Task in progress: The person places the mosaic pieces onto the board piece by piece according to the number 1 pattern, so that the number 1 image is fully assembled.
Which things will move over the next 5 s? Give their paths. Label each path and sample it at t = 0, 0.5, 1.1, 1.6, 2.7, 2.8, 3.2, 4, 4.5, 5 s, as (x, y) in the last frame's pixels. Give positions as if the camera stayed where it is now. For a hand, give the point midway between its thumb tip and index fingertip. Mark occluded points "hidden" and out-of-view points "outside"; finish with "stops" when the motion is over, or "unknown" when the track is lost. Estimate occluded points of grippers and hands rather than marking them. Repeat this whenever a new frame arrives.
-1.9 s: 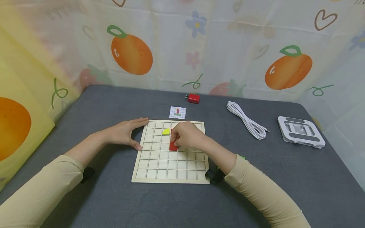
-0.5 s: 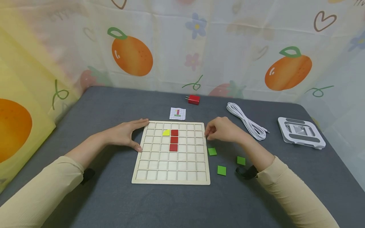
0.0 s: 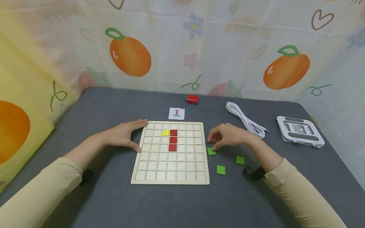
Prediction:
green square mosaic tile: (212, 151) (211, 151) (211, 151) (211, 150) (193, 141) (186, 142) (167, 146) (163, 155) stops
right hand: (208, 146) (208, 151) (208, 152) (208, 151) (187, 141) (181, 142) (162, 145) (159, 152) stops

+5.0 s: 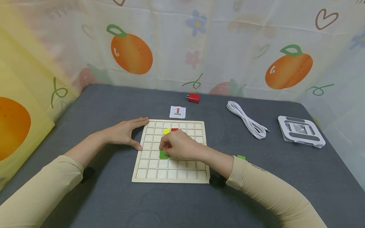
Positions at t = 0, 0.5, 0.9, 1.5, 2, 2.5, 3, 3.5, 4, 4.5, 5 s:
green square mosaic tile: (222, 169) (222, 169) (222, 169) (222, 169) (222, 169) (222, 169) (222, 169) (222, 169) (222, 169) (221, 163) (218, 153)
right hand: (160, 152) (161, 152) (162, 150) (178, 144) (203, 144) (213, 156) (217, 166) (217, 168) (218, 168) (218, 163) (215, 152)

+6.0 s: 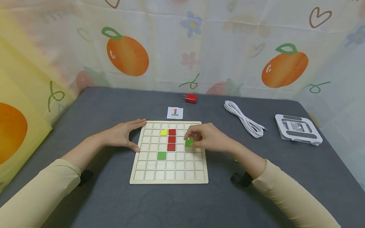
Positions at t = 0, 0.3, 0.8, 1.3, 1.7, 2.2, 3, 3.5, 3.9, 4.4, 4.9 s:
green square mosaic tile: (189, 143) (180, 145) (171, 155) stops
right hand: (185, 144) (175, 144) (167, 151) (167, 153) (168, 153) (168, 153) (168, 153) (169, 150) (179, 143) (201, 139) (224, 145)

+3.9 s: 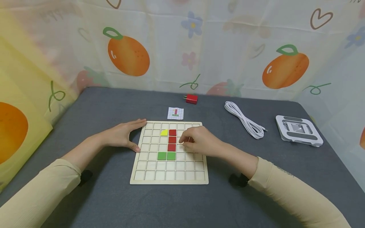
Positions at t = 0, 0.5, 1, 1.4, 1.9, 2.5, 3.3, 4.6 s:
green square mosaic tile: (239, 159) (239, 159) (239, 159) (239, 159) (240, 158) (240, 158) (236, 155) (196, 146)
right hand: (179, 144) (201, 140) (225, 146) (229, 154) (234, 160) (235, 160) (230, 156) (193, 145)

